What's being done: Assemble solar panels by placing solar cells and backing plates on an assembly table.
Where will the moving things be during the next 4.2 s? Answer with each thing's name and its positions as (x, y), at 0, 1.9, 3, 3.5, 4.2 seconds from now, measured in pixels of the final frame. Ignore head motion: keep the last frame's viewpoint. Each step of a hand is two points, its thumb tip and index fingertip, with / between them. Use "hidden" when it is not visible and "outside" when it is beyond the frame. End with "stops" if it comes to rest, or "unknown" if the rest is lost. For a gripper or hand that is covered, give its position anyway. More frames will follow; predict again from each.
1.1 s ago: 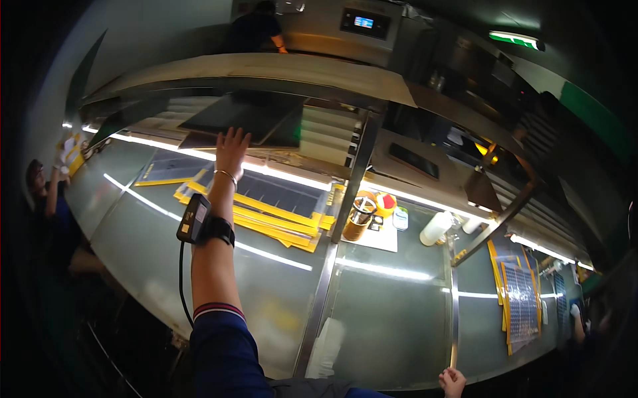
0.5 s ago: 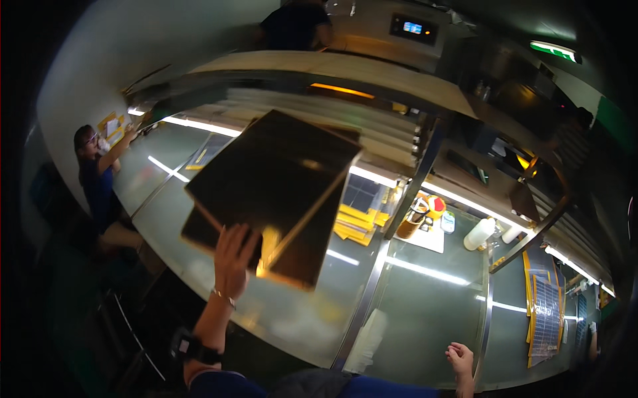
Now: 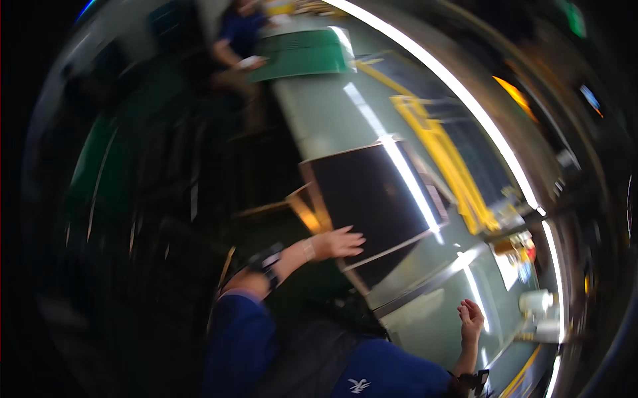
black copper-edged panel: hidden (444, 258) (434, 336) (441, 342) (435, 341)
left hand: (344, 251)/(360, 249) (422, 327)/(422, 328) (365, 289)/(371, 266) (364, 307)/(379, 286) (403, 317)/(427, 310)
right hand: (462, 308)/(463, 301) (437, 358)/(434, 342) (428, 396)/(424, 394) outside outside

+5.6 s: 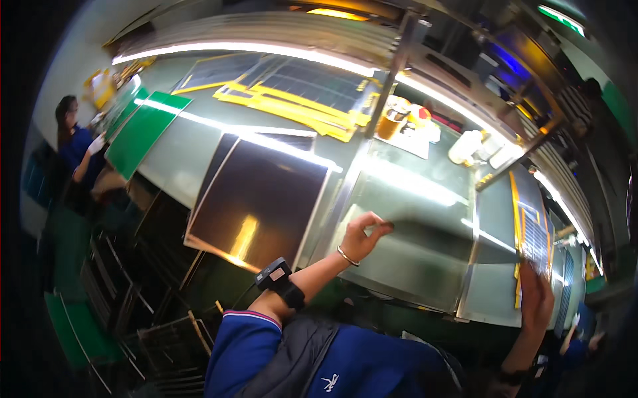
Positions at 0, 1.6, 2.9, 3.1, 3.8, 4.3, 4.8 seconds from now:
black copper-edged panel: (449, 239) (405, 243) stops
clear film sheet: (259, 204) (260, 202) (190, 66) (317, 202) (365, 307) (406, 244) (405, 245)
left hand: (383, 230)/(380, 222) (252, 258)/(254, 252) (286, 228)/(279, 210) (270, 232)/(283, 225) (328, 276)/(329, 239) (347, 251)/(363, 235) (343, 255)/(363, 233)
right hand: (539, 273)/(533, 256) (289, 239)/(277, 225) (326, 83)/(313, 73) (371, 237)/(366, 225) (429, 317)/(429, 310) (456, 279)/(461, 271) (456, 279)/(461, 271)

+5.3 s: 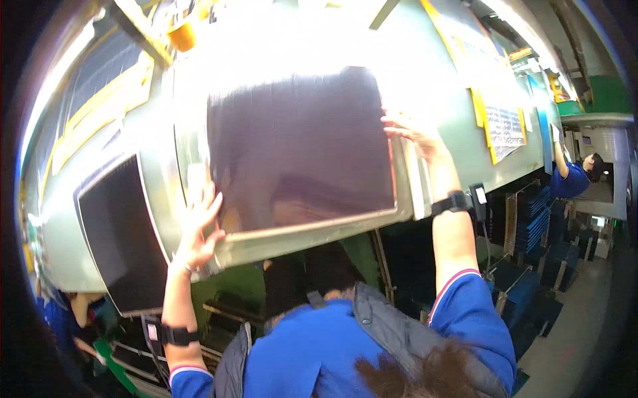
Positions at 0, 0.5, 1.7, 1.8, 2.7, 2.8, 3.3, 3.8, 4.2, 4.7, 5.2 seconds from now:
black copper-edged panel: (301, 154) (301, 154) (301, 154) (301, 154) (301, 154) (301, 154) (299, 150) (299, 151) (281, 204) (263, 184) (263, 184)
black copper-edged panel: (122, 237) (122, 237) (122, 237) (122, 237) (122, 237) (122, 237) (122, 237) (122, 237) (122, 237) (127, 244) (125, 257)
clear film sheet: (301, 154) (299, 150) (305, 153) (305, 151) (301, 149) (301, 149) (300, 150) (300, 152) (276, 186) hidden hidden
left hand: (220, 235)/(223, 195) (223, 242)/(224, 200) (233, 101)/(220, 81) (235, 100)/(223, 81) (247, 241)/(227, 219) (230, 236)/(214, 221) (216, 199)/(209, 208) (213, 196)/(210, 205) (138, 273)/(153, 257) (177, 299)/(164, 287) (192, 320)/(197, 326)
right hand: (393, 117)/(390, 108) (380, 87)/(381, 81) (359, 97)/(375, 75) (362, 110)/(378, 84) (365, 104)/(371, 78) (373, 106)/(383, 80) (386, 230)/(393, 183) (384, 227)/(392, 182) (434, 144)/(435, 140) (321, 175)/(320, 140) (216, 273)/(195, 265)

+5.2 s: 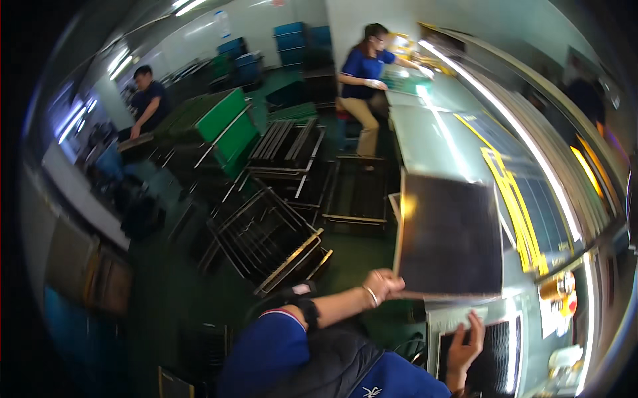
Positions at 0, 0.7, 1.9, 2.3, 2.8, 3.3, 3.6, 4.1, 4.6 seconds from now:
black copper-edged panel: (449, 236) (450, 248) (453, 256) (442, 260) (301, 212) (223, 195) (244, 202) (257, 208) (260, 205)
clear film sheet: hidden (446, 245) (452, 250) (437, 254) (461, 266) (467, 265) (469, 263) (474, 266) (473, 269)
left hand: (402, 280)/(396, 282) (412, 280)/(415, 288) (417, 250)/(424, 241) (410, 247)/(412, 240) (250, 230)/(251, 212) (207, 201)/(198, 186) (236, 207)/(226, 194) (249, 207)/(245, 195) (249, 197)/(249, 193)
right hand: (457, 327)/(466, 315) (410, 296)/(427, 289) (442, 285)/(440, 290) (443, 271)/(441, 275) (518, 283)/(517, 285) (524, 305)/(524, 308) (526, 306)/(527, 309) (528, 312)/(529, 316) (525, 317)/(526, 321)

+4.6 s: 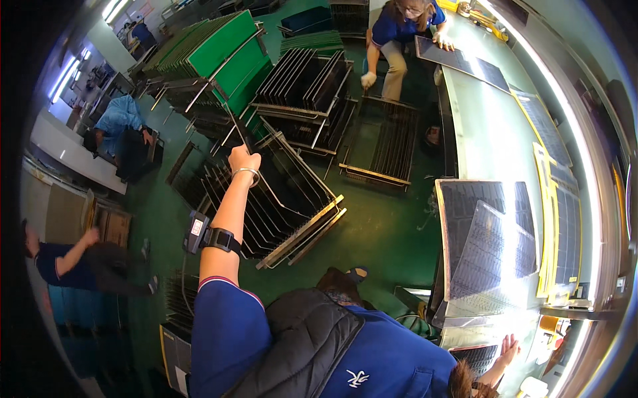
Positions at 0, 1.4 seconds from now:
clear film sheet: (488, 271) (466, 384)
left hand: (250, 159)/(251, 153) (466, 351)/(482, 345)
right hand: (519, 340)/(518, 342) outside

